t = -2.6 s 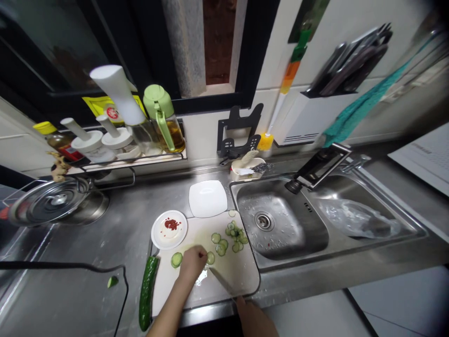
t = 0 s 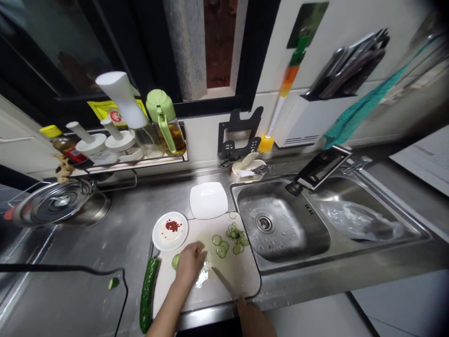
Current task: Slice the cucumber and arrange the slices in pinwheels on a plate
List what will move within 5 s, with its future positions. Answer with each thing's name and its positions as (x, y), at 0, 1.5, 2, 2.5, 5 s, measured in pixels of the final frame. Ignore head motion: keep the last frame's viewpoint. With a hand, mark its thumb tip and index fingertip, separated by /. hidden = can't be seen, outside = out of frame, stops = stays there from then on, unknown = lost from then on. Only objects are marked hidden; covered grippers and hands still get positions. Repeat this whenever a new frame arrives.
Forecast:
thin cucumber slice: (221, 252) (206, 259) (206, 259) (206, 258) (178, 260)
thin cucumber slice: (217, 240) (217, 240) (217, 240) (217, 240) (205, 257)

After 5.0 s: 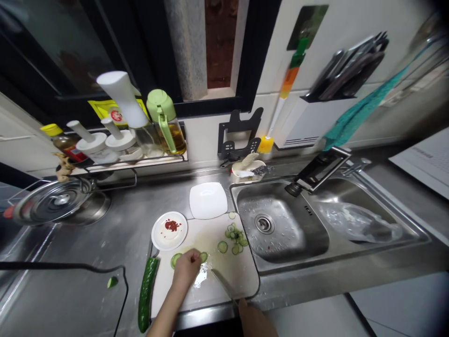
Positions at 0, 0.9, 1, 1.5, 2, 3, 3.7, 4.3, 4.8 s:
cleaver with black handle: (225, 286) (219, 276) (218, 276) (217, 274) (223, 282) (221, 284) (224, 287) (223, 285) (223, 283)
thin cucumber slice: (203, 256) (204, 262) (205, 262) (204, 262) (204, 262) (177, 260) stops
thin cucumber slice: (222, 247) (222, 247) (222, 247) (222, 247) (222, 247) (222, 247) (224, 248) (206, 263) (205, 265)
left hand: (202, 254)/(198, 263) (197, 260)/(200, 263) (197, 260)/(200, 263) (197, 260)/(201, 262) (197, 260)/(200, 263) (200, 250)/(202, 246) (219, 248)/(221, 246) (204, 256)/(210, 255) (198, 263)/(201, 264)
right hand: (248, 323)/(236, 306) (240, 306)/(228, 287) (239, 305)/(227, 286) (237, 303)/(225, 287) (248, 319)/(234, 301) (249, 322)/(236, 300) (249, 326)/(236, 301) (251, 327)/(236, 306) (253, 326)/(237, 305)

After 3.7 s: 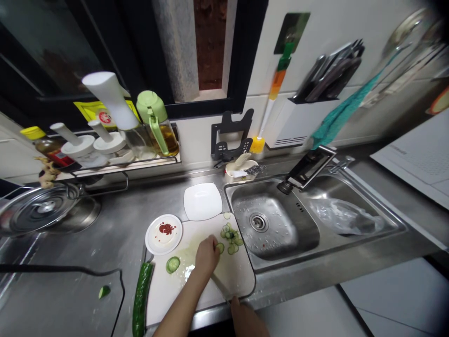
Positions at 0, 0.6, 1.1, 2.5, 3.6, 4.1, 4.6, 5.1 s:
cleaver with black handle: (221, 287) (219, 286) (218, 283) (213, 278) hidden (235, 290) (235, 237) (232, 235)
thin cucumber slice: (220, 248) (202, 264) (201, 267) (202, 263) (172, 263) stops
left hand: (215, 248)/(217, 246) (200, 258)/(206, 256) (195, 265)/(198, 265) (194, 262)/(197, 267) (164, 266)/(166, 266) (172, 275)/(163, 265) (175, 279)/(167, 268) (175, 279)/(168, 270)
right hand: (246, 324)/(233, 300) (248, 325)/(233, 306) (250, 324)/(234, 304) (231, 315)/(222, 292) unknown

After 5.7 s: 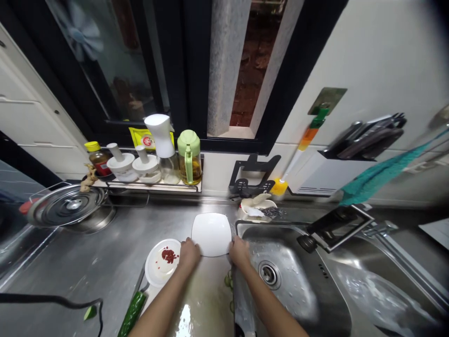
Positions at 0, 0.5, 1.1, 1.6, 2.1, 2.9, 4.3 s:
white square plate: (211, 234) (212, 233) (210, 273) (203, 319) stops
thin cucumber slice: (164, 303) (164, 303) (164, 303) (164, 303) (164, 303) (165, 302) (202, 318)
left hand: (194, 245)/(192, 242) (194, 244)/(192, 241) (185, 288)/(187, 279) (175, 333)/(178, 317) (174, 336)/(177, 320) (158, 305)/(161, 301) (200, 303)/(197, 309)
right hand: (234, 243)/(232, 241) (233, 240)/(231, 240) (239, 285)/(234, 286) (235, 331)/(229, 325) outside/(223, 330) outside/(215, 333) (209, 317)/(206, 321)

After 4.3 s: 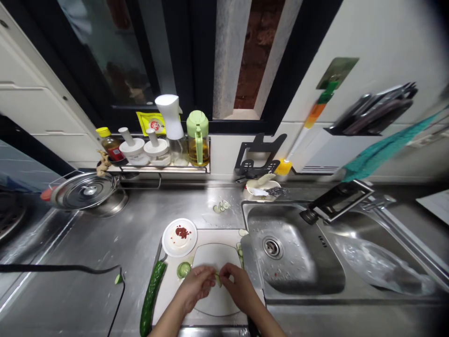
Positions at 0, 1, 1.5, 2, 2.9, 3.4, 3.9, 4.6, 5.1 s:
thin cucumber slice: (184, 270) (184, 270) (184, 270) (184, 270) (184, 270) (185, 268) (186, 269) (201, 277) (213, 276)
thin cucumber slice: (217, 278) (219, 257) stops
left hand: (215, 266)/(213, 272) (213, 252)/(216, 254) (213, 249)/(213, 245) (212, 252)/(217, 251) (206, 253)/(212, 250) (181, 271)/(182, 268) (183, 271)/(182, 271) (203, 275)/(198, 278) (211, 264)/(210, 273)
right hand: (224, 277)/(221, 280) (226, 260)/(223, 262) (226, 259)/(222, 261) (228, 273)/(219, 263) (229, 278)/(219, 264) (230, 288)/(220, 278) (229, 291)/(220, 282) (216, 279)/(210, 272) (220, 273)/(217, 276)

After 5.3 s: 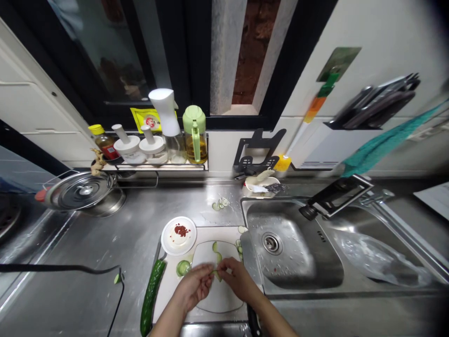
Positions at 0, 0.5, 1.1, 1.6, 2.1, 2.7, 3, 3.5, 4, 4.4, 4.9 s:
thin cucumber slice: (217, 273) (217, 263) (215, 251) stops
left hand: (213, 264)/(210, 266) (214, 263)/(211, 266) (210, 255)/(212, 254) (210, 255)/(214, 255) (209, 256)/(213, 253) (196, 255)/(200, 254) (180, 268)/(183, 265) (182, 269)/(182, 267) (179, 269)/(178, 274) (177, 267)/(179, 273) (181, 269)/(180, 274)
right hand: (221, 271)/(218, 274) (224, 261)/(220, 265) (223, 245)/(221, 249) (222, 244)/(221, 249) (222, 247)/(221, 249) (228, 256)/(227, 261) (225, 282)/(224, 287) (222, 295)/(220, 301) (220, 298)/(219, 303) (218, 298)/(216, 303) (218, 289)/(216, 297)

